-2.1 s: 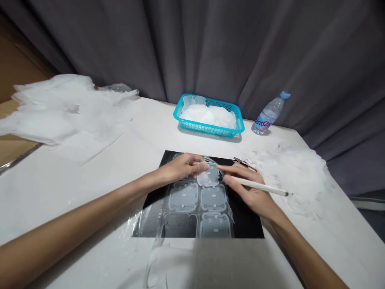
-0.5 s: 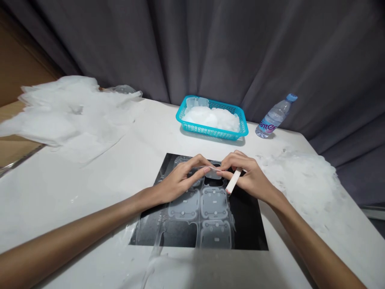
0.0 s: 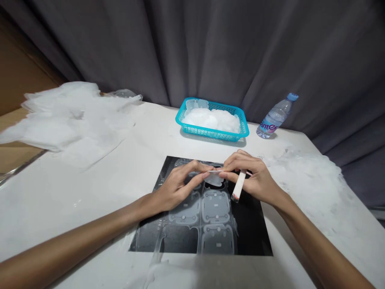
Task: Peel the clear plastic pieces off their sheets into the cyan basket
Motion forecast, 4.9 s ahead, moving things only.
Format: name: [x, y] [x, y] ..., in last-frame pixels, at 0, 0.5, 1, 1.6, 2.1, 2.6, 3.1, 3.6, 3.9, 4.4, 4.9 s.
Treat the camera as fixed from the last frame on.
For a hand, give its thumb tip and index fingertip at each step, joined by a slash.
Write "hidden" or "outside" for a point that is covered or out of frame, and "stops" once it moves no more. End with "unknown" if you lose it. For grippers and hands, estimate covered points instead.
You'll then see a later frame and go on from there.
clear plastic piece: [214, 177] [211, 178] [214, 180] [210, 184] [208, 181] [204, 176] [205, 182] [203, 185] [202, 186] [204, 187] [204, 194]
white craft knife: [239, 185] [235, 188] [236, 194] [240, 187] [237, 185] [230, 188] [237, 183] [234, 186] [229, 187] stops
left hand: [206, 175]/[212, 174] [208, 179]/[211, 177] [209, 179]/[211, 178] [209, 176]/[211, 177] [208, 174]/[207, 168] [207, 165]/[208, 163] [212, 176]/[210, 164] [212, 178]/[210, 173] [212, 178]/[212, 175] [212, 178]/[209, 171] [213, 188]/[210, 170]
right hand: [220, 177]/[221, 178] [217, 177]/[212, 172] [220, 174]/[221, 176] [220, 172]/[221, 175] [218, 173]/[215, 174] [214, 188]/[215, 178] [219, 181]/[219, 181] [216, 187]/[219, 183] [213, 188]/[217, 186] [212, 182]/[218, 184] [211, 180]/[210, 176]

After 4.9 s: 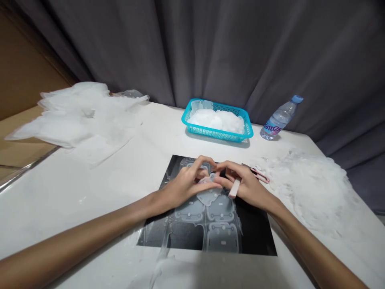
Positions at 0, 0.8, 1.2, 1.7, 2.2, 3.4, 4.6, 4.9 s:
clear plastic piece: [209, 191] [210, 193] [210, 192] [215, 173] [219, 183] [213, 180] [216, 171] [218, 175]
white craft knife: [235, 188] [235, 192] [238, 190] [245, 180] [237, 177] [238, 183] [250, 178] [238, 182]
left hand: [218, 185]/[215, 169] [219, 188]/[210, 180] [218, 188]/[211, 180] [220, 179]/[218, 177] [217, 173]/[210, 186] [215, 176]/[221, 175] [217, 177]/[213, 175] [216, 175]/[216, 176]
right hand: [216, 177]/[215, 174] [222, 183]/[226, 187] [223, 181]/[226, 186] [229, 175]/[234, 179] [223, 174]/[221, 174] [224, 173]/[225, 173] [231, 171]/[231, 165] [223, 178]/[222, 167]

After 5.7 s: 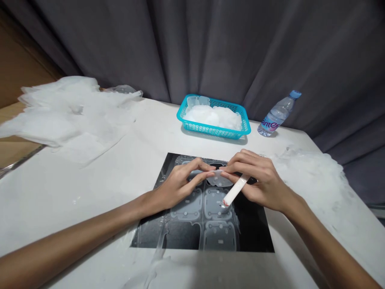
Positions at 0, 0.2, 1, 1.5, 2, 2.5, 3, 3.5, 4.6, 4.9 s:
clear plastic piece: [219, 178] [215, 176] [213, 180] [209, 181] [211, 173] [220, 180] stops
white craft knife: [236, 189] [240, 181] [232, 185] [233, 184] [226, 186] [238, 190] [240, 193] [246, 193] [239, 188] [236, 191]
left hand: [209, 174]/[212, 174] [213, 173]/[210, 169] [213, 180]/[212, 179] [215, 181]/[211, 181] [208, 172]/[210, 165] [207, 178]/[213, 178] [205, 178]/[213, 182] [205, 178]/[212, 181] [208, 178]/[214, 174] [211, 185]/[213, 176]
right hand: [226, 175]/[223, 178] [230, 174]/[232, 179] [223, 177]/[225, 180] [223, 176]/[223, 177] [220, 178]/[220, 180] [228, 177]/[224, 176] [233, 178]/[227, 181] [229, 182]/[216, 176] [228, 179]/[228, 180] [225, 180]/[225, 181]

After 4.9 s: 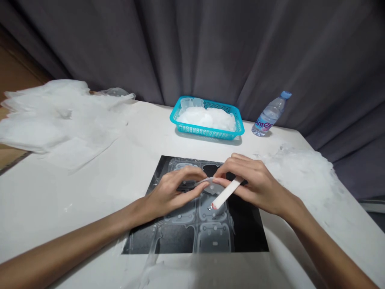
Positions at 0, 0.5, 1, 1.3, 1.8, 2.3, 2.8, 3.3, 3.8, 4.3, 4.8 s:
white craft knife: [227, 193] [226, 196] [227, 195] [231, 194] [225, 177] [228, 192] stops
pink thread snips: hidden hidden hidden hidden [239, 165] [240, 168] [238, 159] [221, 171] [216, 175] stops
left hand: [204, 188]/[206, 179] [205, 188]/[209, 183] [205, 188]/[209, 183] [204, 188]/[207, 181] [203, 186]/[206, 181] [203, 183]/[206, 179] stops
right hand: [217, 182]/[218, 183] [217, 188]/[216, 188] [218, 186]/[217, 187] [220, 188]/[218, 189] [222, 184]/[223, 183] [240, 172]/[243, 169] [240, 160]/[240, 165] [224, 173]/[211, 168] [222, 177]/[208, 178] [220, 178]/[206, 174] [219, 178]/[204, 171]

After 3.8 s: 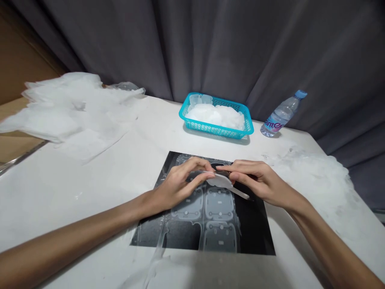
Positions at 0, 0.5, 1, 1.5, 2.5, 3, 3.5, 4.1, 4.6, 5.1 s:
clear plastic piece: [219, 181] [219, 181] [219, 180] [220, 179] [220, 180] [220, 179] [220, 178] [212, 180] [204, 102] [197, 104]
pink thread snips: [226, 172] [224, 172] [223, 172] [225, 170] [224, 171] [227, 169] [236, 152] stops
left hand: [209, 175]/[212, 172] [209, 178]/[210, 173] [209, 178]/[209, 174] [210, 179]/[210, 175] [209, 179]/[210, 175] [209, 179]/[210, 176] [209, 179]/[211, 175] [208, 172]/[208, 174] [211, 93]/[207, 99] [201, 98]/[199, 96]
right hand: [231, 175]/[217, 175] [230, 175]/[214, 170] [228, 175]/[213, 168] [230, 173]/[215, 166] [229, 176]/[213, 168] [233, 172]/[217, 165] [239, 156]/[228, 151] [235, 156]/[234, 156] stops

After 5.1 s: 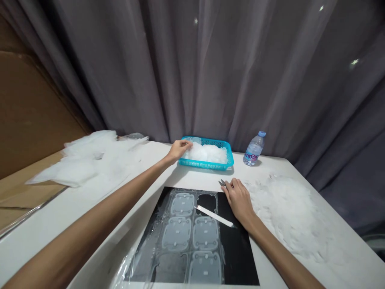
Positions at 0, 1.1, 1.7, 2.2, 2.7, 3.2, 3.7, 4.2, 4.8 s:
white craft knife: [215, 216] [211, 219] [193, 215] [185, 222] [182, 226] [184, 227] [188, 249] [189, 249] [198, 219]
pink thread snips: [224, 185] [219, 196] stops
clear molded plastic sheet: [187, 236] [187, 236] [187, 236] [187, 236] [187, 236] [187, 236] [187, 236] [184, 241] [177, 240]
left hand: [194, 142]/[193, 140] [174, 232]/[184, 208] [180, 235]/[187, 207] [181, 236]/[188, 201] [181, 237]/[186, 207] [181, 236]/[188, 202] [181, 237]/[187, 205] [182, 216]/[178, 223] [176, 206]/[170, 214]
right hand: [225, 186]/[225, 185] [230, 230]/[236, 230] [188, 217]/[190, 216] [187, 224]/[186, 227] [186, 224]/[182, 226] [187, 224]/[184, 227] [188, 232]/[181, 226] [186, 224]/[179, 214] [195, 202]/[189, 202]

